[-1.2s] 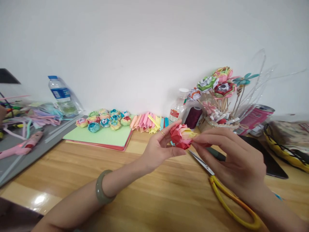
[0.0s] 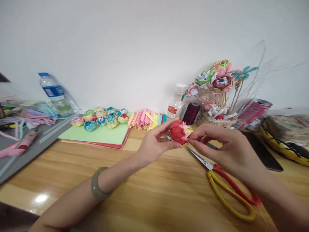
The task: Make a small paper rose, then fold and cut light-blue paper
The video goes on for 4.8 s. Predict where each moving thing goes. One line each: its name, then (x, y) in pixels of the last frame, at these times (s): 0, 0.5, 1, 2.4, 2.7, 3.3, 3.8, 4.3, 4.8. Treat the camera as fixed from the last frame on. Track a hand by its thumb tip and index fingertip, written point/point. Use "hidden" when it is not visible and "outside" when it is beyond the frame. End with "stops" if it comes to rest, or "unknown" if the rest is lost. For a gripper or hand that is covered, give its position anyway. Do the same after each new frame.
left hand: (182, 146)/(179, 118) (186, 149)/(182, 122) (183, 148)/(178, 119) (184, 149)/(181, 123) (183, 144)/(177, 121) (184, 151)/(180, 124) (182, 152)/(181, 126) (180, 154)/(182, 127) (182, 151)/(182, 125)
right hand: (189, 140)/(189, 145) (193, 140)/(191, 142) (188, 139)/(188, 143) (191, 138)/(187, 143) (190, 138)/(184, 139) (187, 145)/(189, 150) (189, 145)/(186, 152) (189, 149)/(186, 153) (189, 149)/(187, 151)

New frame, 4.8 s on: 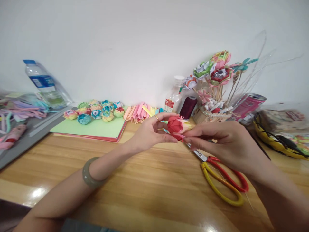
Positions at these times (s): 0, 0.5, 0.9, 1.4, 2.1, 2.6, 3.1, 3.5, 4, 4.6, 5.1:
left hand: (178, 142)/(179, 117) (177, 144)/(180, 118) (178, 144)/(180, 117) (180, 140)/(178, 116) (180, 140)/(177, 119) (179, 143)/(177, 120) (178, 142)/(175, 119) (181, 145)/(178, 122) (180, 143)/(175, 121) (179, 141)/(175, 120) (178, 133)/(176, 117)
right hand: (186, 140)/(183, 142) (189, 141)/(184, 142) (184, 139)/(184, 141) (184, 137)/(185, 142) (183, 139)/(182, 145) (180, 139)/(180, 143) (182, 137)/(180, 142) (180, 140)/(184, 145) (180, 138)/(181, 143) (178, 137)/(183, 140) (196, 123)/(194, 123)

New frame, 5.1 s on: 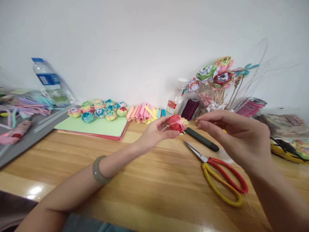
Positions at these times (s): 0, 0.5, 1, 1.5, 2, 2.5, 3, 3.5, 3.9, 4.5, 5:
left hand: (181, 133)/(179, 118) (182, 133)/(179, 117) (183, 138)/(181, 113) (175, 128)/(177, 115) (180, 133)/(179, 109) (182, 134)/(178, 107) (182, 133)/(180, 112) (183, 134)/(179, 111) (182, 132)/(179, 112) (184, 134)/(177, 115) (185, 137)/(178, 116)
right hand: (200, 124)/(197, 123) (193, 133)/(185, 129) (192, 138)/(181, 134) (194, 132)/(190, 129) (190, 129)/(190, 132) (188, 128)/(188, 132) (191, 129)/(186, 133) (185, 130)/(187, 134) (188, 130)/(184, 132) (190, 128)/(188, 127) (189, 130)/(188, 135)

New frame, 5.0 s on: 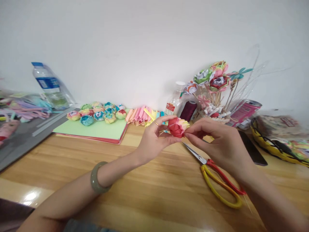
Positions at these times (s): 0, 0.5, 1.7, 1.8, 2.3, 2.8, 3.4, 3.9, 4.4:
left hand: (183, 139)/(176, 119) (182, 139)/(177, 117) (181, 142)/(180, 118) (181, 143)/(181, 119) (181, 140)/(178, 119) (179, 138)/(173, 119) (180, 139)/(173, 121) (181, 142)/(175, 123) (179, 131)/(170, 121)
right hand: (187, 133)/(185, 138) (186, 135)/(182, 137) (185, 137)/(187, 142) (185, 138)/(188, 144) (181, 133)/(183, 138) (182, 132)/(181, 135) (182, 134)/(181, 138) (181, 135)/(182, 140) (184, 131)/(183, 130)

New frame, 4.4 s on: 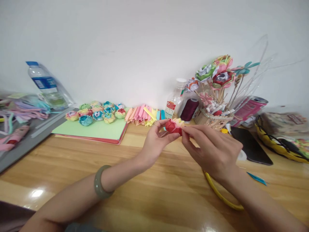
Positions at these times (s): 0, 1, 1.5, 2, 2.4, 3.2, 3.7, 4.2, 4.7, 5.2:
left hand: (180, 132)/(171, 121) (169, 121)/(180, 125) (171, 121)/(178, 122) (178, 129)/(174, 115) (180, 135)/(175, 112) (182, 141)/(175, 113) (182, 143)/(177, 116) (181, 144)/(181, 114) (183, 143)/(181, 115) (185, 142)/(183, 116)
right hand: (186, 132)/(185, 131) (190, 126)/(184, 122) (187, 129)/(182, 124) (187, 130)/(182, 125) (185, 129)/(184, 127) (187, 129)/(187, 128) (187, 131)/(186, 130) (190, 133)/(187, 132) (190, 134)/(188, 135) (190, 133)/(188, 136)

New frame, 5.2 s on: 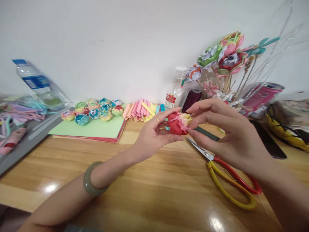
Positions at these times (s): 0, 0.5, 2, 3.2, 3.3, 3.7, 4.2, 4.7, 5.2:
red, pink and yellow paper rose: (179, 123) (180, 125) (179, 126) (182, 127) (182, 127) (181, 127) (180, 127) (183, 131) (181, 130)
left hand: (187, 140)/(183, 109) (187, 138)/(183, 112) (188, 140)/(183, 113) (187, 145)/(187, 110) (186, 146)/(188, 109) (187, 149)/(191, 106) (186, 149)/(188, 106) (188, 155)/(193, 109) (186, 152)/(192, 109)
right hand: (192, 129)/(190, 133) (195, 128)/(188, 131) (192, 133)/(187, 134) (193, 132)/(191, 136) (193, 133)/(191, 138) (193, 131)/(193, 137) (194, 138)/(187, 141) (191, 139)/(188, 141) (191, 139)/(189, 142)

